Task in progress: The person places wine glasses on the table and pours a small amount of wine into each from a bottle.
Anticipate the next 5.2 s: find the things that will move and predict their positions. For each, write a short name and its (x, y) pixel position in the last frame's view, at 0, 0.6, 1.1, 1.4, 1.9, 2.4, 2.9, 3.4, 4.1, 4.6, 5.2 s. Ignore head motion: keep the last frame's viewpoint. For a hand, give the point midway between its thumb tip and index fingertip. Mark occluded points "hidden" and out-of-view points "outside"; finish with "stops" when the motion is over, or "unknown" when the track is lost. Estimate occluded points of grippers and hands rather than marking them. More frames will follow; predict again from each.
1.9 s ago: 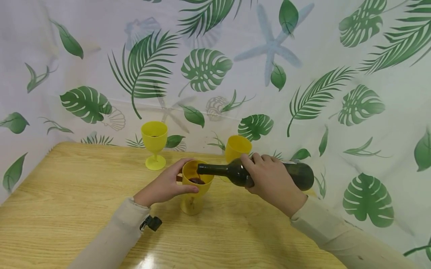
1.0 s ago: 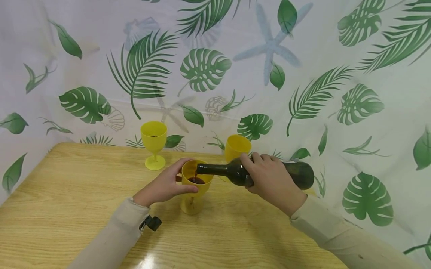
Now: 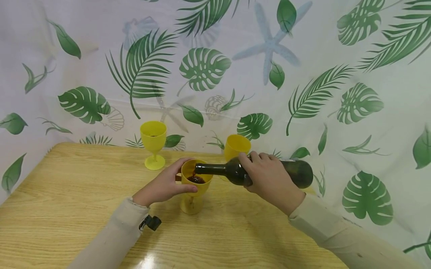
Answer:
dark green wine bottle: (259, 173) (259, 173) (260, 172) (260, 172) (260, 173) (255, 178) (243, 184) (236, 187) (240, 179) (245, 178) (258, 179)
right hand: (248, 170) (248, 170) (248, 170) (248, 170) (248, 171) (245, 177) (237, 179) (233, 179) (236, 167) (244, 167) (257, 168)

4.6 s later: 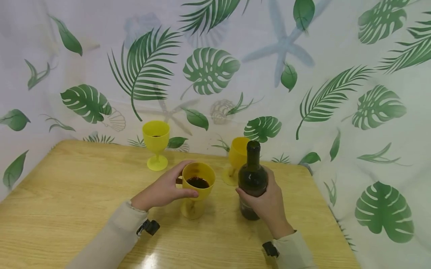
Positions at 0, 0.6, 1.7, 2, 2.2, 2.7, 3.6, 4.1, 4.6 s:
dark green wine bottle: (253, 185) (266, 187) (267, 186) (268, 185) (273, 184) (279, 183) stops
orange-yellow plastic goblet: (197, 190) (197, 189) (197, 189) (198, 189) (197, 189) (197, 190) (199, 193) (200, 196) (213, 192)
left hand: (208, 174) (208, 174) (209, 174) (209, 175) (209, 175) (209, 175) (210, 176) (211, 182) (223, 179)
right hand: (252, 174) (265, 175) (270, 175) (270, 176) (274, 175) (282, 172) stops

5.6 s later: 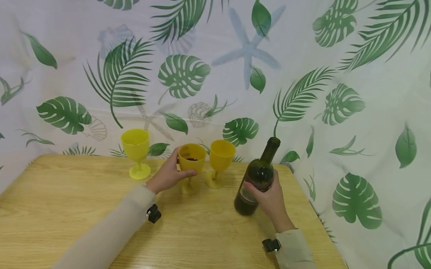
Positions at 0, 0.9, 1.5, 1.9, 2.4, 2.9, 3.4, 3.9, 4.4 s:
orange-yellow plastic goblet: (191, 166) (183, 155) (179, 152) stops
left hand: (201, 157) (192, 148) (189, 145) (188, 147) (184, 160) (214, 164) (225, 156) (229, 153) (226, 157)

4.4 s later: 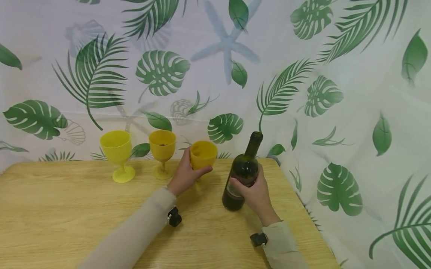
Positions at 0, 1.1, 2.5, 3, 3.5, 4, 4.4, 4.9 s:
dark green wine bottle: (242, 175) (243, 175) (244, 176) (245, 177) (242, 178) (238, 179) (235, 181) (231, 184)
orange-yellow plastic goblet: (203, 162) (180, 193) (158, 194) stops
left hand: (212, 154) (192, 182) (169, 183) (169, 176) stops
right hand: (244, 167) (245, 166) (244, 166) (245, 166) (243, 168) (239, 168) (236, 171) (233, 173)

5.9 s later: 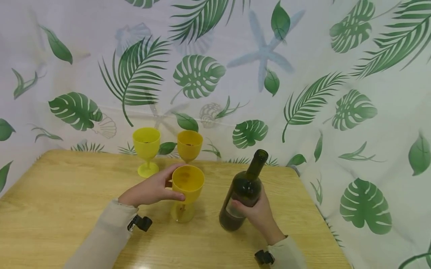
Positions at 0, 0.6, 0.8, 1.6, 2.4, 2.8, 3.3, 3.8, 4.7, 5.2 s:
dark green wine bottle: (242, 194) (238, 197) (239, 196) (244, 191) (251, 185) (251, 182) (252, 180) (251, 179) stops

